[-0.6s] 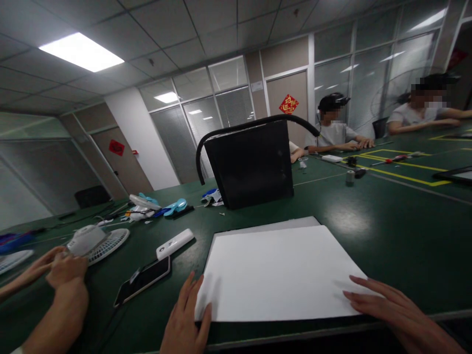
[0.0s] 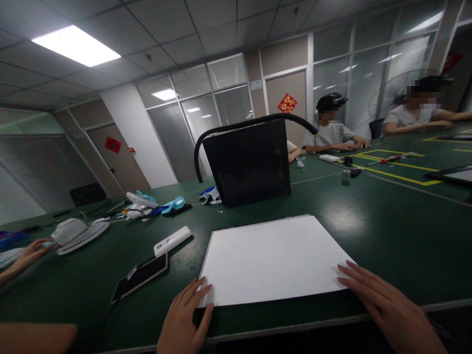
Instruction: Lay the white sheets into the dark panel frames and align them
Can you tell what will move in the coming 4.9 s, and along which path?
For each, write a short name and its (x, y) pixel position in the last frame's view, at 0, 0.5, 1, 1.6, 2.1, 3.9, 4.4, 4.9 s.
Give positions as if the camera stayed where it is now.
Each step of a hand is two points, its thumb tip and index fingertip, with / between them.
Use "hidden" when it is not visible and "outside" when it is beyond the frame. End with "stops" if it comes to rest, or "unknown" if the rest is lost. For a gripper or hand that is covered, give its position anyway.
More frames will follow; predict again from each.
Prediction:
glossy white sheet: (269, 260) (270, 256) (269, 257) (269, 256) (268, 257) (331, 284) (358, 274) (362, 253)
dark panel frame: (271, 261) (271, 261) (271, 261) (271, 261) (270, 260) (321, 286) (348, 280) (352, 268)
left hand: (210, 304)/(211, 287) (209, 302)/(211, 284) (208, 299)/(210, 284) (205, 298)/(205, 280) (204, 297)/(202, 278) (284, 286)/(283, 276) (311, 270)/(308, 258) (324, 261)/(316, 251)
right hand: (357, 298)/(339, 278) (356, 296)/(337, 275) (346, 300)/(333, 274) (341, 300)/(349, 262) (337, 293)/(343, 260) unknown

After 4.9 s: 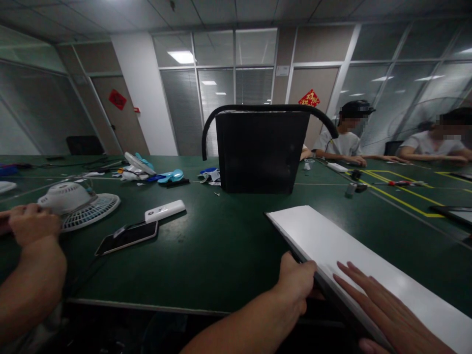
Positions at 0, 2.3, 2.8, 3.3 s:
glossy white sheet: (358, 267) (416, 245) (419, 248) (379, 228)
dark panel frame: (347, 280) hidden (326, 267) (262, 256)
right hand: (358, 339)/(342, 286) (366, 233)/(364, 233) (371, 246)/(367, 234) (370, 246)/(357, 234)

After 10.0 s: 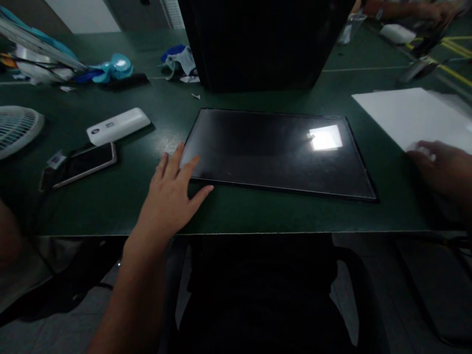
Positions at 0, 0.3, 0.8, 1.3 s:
glossy white sheet: (420, 120) (427, 119) (382, 134) (321, 155)
left hand: (209, 182)/(198, 158) (211, 193)/(202, 168) (203, 212)/(198, 185) (186, 206)/(152, 163)

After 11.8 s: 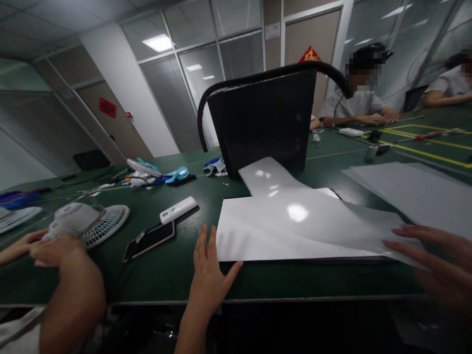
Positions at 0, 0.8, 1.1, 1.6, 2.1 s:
left hand: (233, 257)/(214, 228) (235, 261)/(228, 244) stops

